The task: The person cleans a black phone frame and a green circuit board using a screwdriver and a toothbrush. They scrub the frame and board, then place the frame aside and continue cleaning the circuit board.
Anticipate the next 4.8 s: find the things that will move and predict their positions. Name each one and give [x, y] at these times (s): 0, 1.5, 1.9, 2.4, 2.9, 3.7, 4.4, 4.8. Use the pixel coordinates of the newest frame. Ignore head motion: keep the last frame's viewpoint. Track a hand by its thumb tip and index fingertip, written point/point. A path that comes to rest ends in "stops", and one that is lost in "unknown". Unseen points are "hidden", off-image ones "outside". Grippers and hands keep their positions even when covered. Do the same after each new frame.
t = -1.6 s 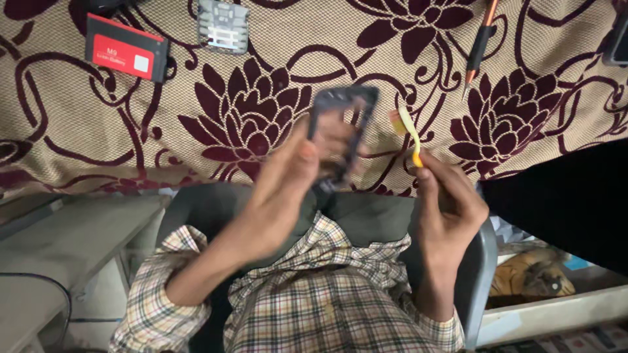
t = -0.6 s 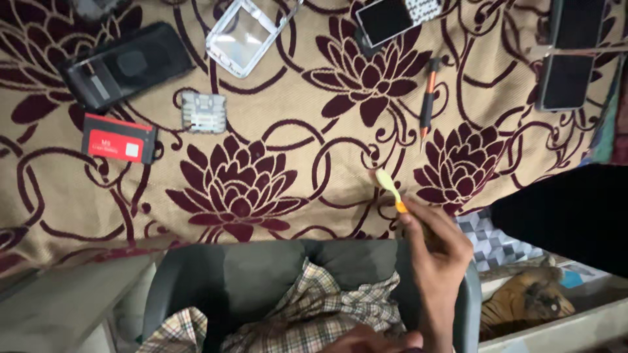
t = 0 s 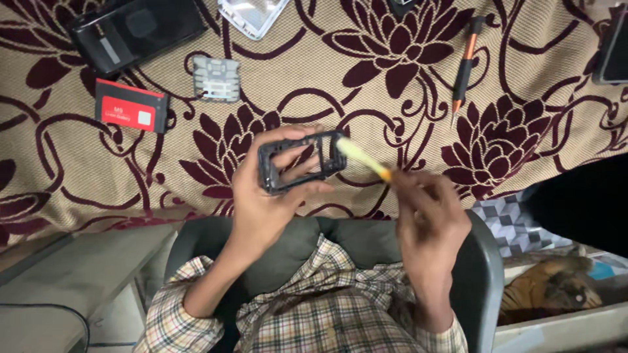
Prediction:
black phone frame: [302, 162] [321, 185] [312, 183] [301, 180] [289, 177] [296, 166] stops
green and orange toothbrush: [386, 176] [393, 166] [402, 153] [405, 156] [382, 181] [356, 161] [373, 170] [369, 186]
left hand: [322, 182]/[300, 137] [349, 213]/[337, 162] [357, 343]/[374, 273] [349, 304]/[344, 240] [325, 198]/[286, 137] [318, 184]/[288, 140] [315, 179]/[293, 139] [316, 179]/[288, 144]
right hand: [404, 191]/[396, 171] [404, 172]/[400, 159] [406, 165]/[407, 148] [408, 166]/[411, 148] [391, 193]/[389, 178] [384, 180]/[370, 159] [387, 185]/[381, 166] [379, 202]/[379, 187]

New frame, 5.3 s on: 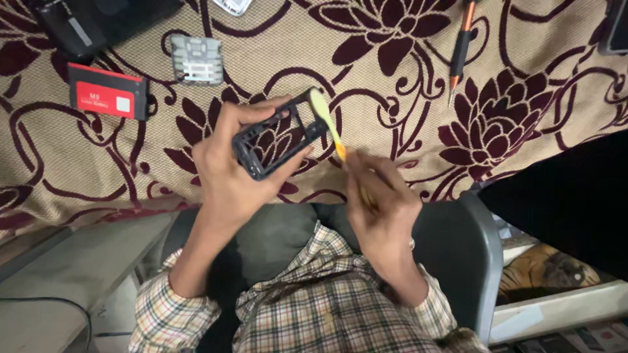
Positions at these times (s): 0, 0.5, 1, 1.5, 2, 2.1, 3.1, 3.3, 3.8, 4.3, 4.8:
black phone frame: [281, 134] [281, 135] [286, 134] [294, 134] stops
green and orange toothbrush: [341, 152] [348, 147] [368, 153] [393, 126] [399, 141] [373, 149] [373, 164] [385, 154] [380, 151] [368, 165] [380, 164]
left hand: [308, 145]/[268, 113] [312, 149]/[277, 119] [313, 147]/[277, 118] [314, 146]/[290, 122] [309, 147]/[286, 130] stops
right hand: [353, 170]/[352, 152] [359, 169]/[359, 150] [390, 170]/[383, 154] [432, 139]/[407, 125] [422, 150]/[405, 135] [404, 165]/[387, 150] [396, 175]/[381, 158] [407, 172]/[392, 152] [403, 178]/[392, 154] [389, 189]/[377, 164] [395, 188]/[386, 163]

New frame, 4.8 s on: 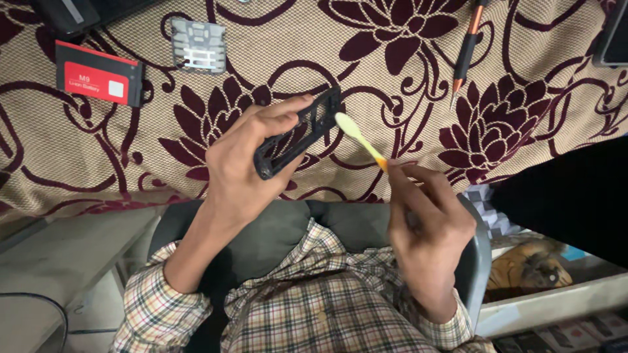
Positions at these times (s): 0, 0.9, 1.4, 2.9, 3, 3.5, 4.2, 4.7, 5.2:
black phone frame: [298, 131] [300, 130] [303, 136] [303, 138] [304, 137] [307, 138] stops
green and orange toothbrush: [383, 164] [417, 75] stops
orange and black screwdriver: [467, 51] [484, 52] [396, 127] [366, 190] [372, 188] [383, 165] [375, 171] [383, 148] [390, 143]
left hand: [308, 143]/[289, 122] [307, 144]/[288, 124] [308, 149]/[292, 128] [308, 158]/[291, 127] [310, 158]/[293, 128] [311, 154]/[295, 131] [313, 161]/[298, 134] stops
right hand: [397, 188]/[389, 162] [460, 58]/outside [375, 131]/[450, 135] [355, 173]/[361, 163] [359, 174]/[366, 165] [369, 170]/[391, 152] [371, 184]/[393, 157] [367, 147]/[420, 159] [371, 141]/[429, 152]

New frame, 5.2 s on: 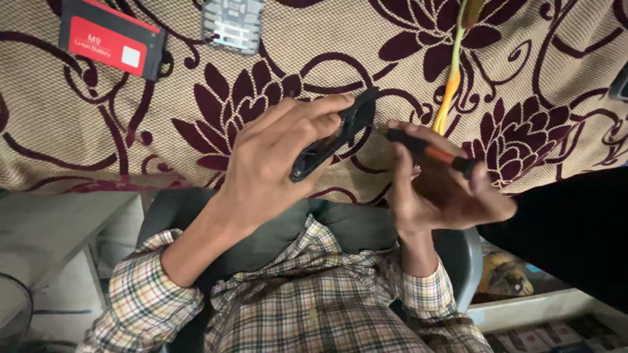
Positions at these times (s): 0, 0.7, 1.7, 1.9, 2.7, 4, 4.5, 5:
black phone frame: [336, 134] [336, 134] [337, 133] [336, 134] [331, 130] [339, 118] [340, 125] [343, 101]
green and orange toothbrush: [453, 78] [453, 78] [453, 78] [453, 78] [453, 78] [426, 145] [428, 143] [391, 151]
orange and black screwdriver: [426, 148] [432, 153] [434, 156] [424, 156] [540, 104] [487, 45] stops
left hand: [335, 156]/[330, 125] [333, 153]/[327, 127] [335, 158]/[330, 128] [334, 157]/[328, 128] [328, 141]/[337, 98] [333, 149]/[350, 88] [321, 145]/[350, 94] [328, 126]/[360, 75]
right hand: [397, 143]/[470, 162] [406, 128]/[486, 160] [410, 151]/[479, 186] [399, 149]/[463, 182] [510, 86]/[610, 85] [422, 155]/[419, 134] [428, 144]/[412, 128] [403, 162]/[400, 142]

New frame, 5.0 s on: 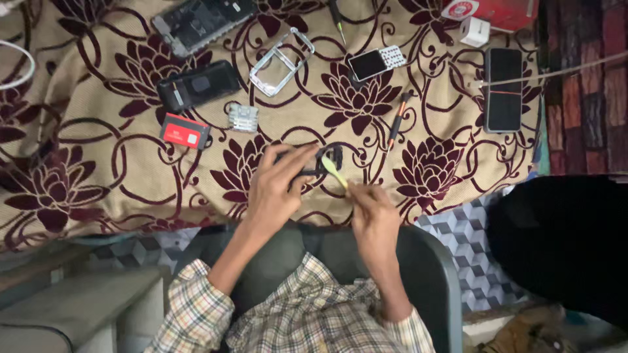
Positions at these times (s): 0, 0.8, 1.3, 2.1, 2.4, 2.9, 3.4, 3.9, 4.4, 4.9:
green and orange toothbrush: [348, 187] [349, 191] [346, 181] [354, 197] [347, 189] [360, 191] [361, 189] [351, 195] [371, 182] [345, 168]
left hand: [306, 178]/[316, 144] [318, 179]/[311, 138] [323, 173]/[309, 137] [320, 175]/[313, 141] [319, 174]/[314, 140] [315, 175]/[315, 147] [317, 175]/[316, 149] [304, 176]/[321, 162] [306, 195]/[322, 179] [306, 182]/[290, 143]
right hand: [362, 198]/[356, 184] [353, 206]/[350, 187] [347, 200]/[347, 181] [365, 220]/[357, 199] [366, 212]/[354, 188] [366, 211]/[357, 192] [371, 209]/[364, 192] [358, 214]/[354, 196] [379, 198]/[375, 182] [353, 187]/[349, 167]

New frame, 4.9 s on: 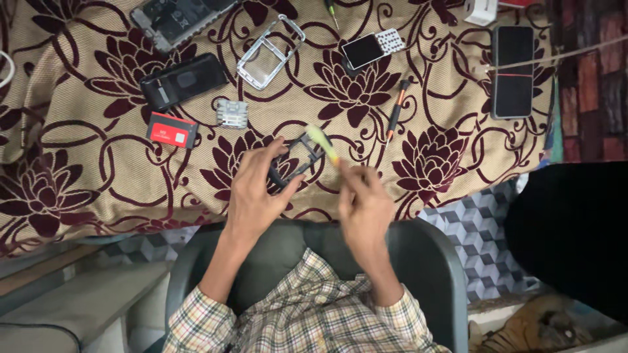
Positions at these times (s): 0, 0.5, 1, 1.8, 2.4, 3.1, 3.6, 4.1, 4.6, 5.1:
black phone frame: [296, 160] [304, 158] [303, 156] [300, 154] [305, 152] [305, 147] stops
green and orange toothbrush: [337, 162] [335, 171] [332, 180] [316, 182] [347, 167] [351, 176] [340, 192] [349, 183] [337, 183] [344, 176]
left hand: [299, 177]/[279, 137] [293, 173]/[287, 145] [297, 170]/[274, 138] [291, 173]/[259, 137] [296, 170]/[292, 143] [288, 171]/[290, 136] [286, 171]/[291, 136] [287, 169]/[290, 137] [290, 167]/[288, 135] [294, 168]/[292, 136]
right hand: [349, 182]/[344, 161] [346, 194]/[338, 171] [342, 200]/[337, 179] [322, 210]/[314, 185] [356, 190]/[352, 169] [358, 195]/[352, 172] [347, 215]/[339, 187] [357, 209]/[350, 182] [346, 207]/[338, 184] [349, 203]/[343, 177]

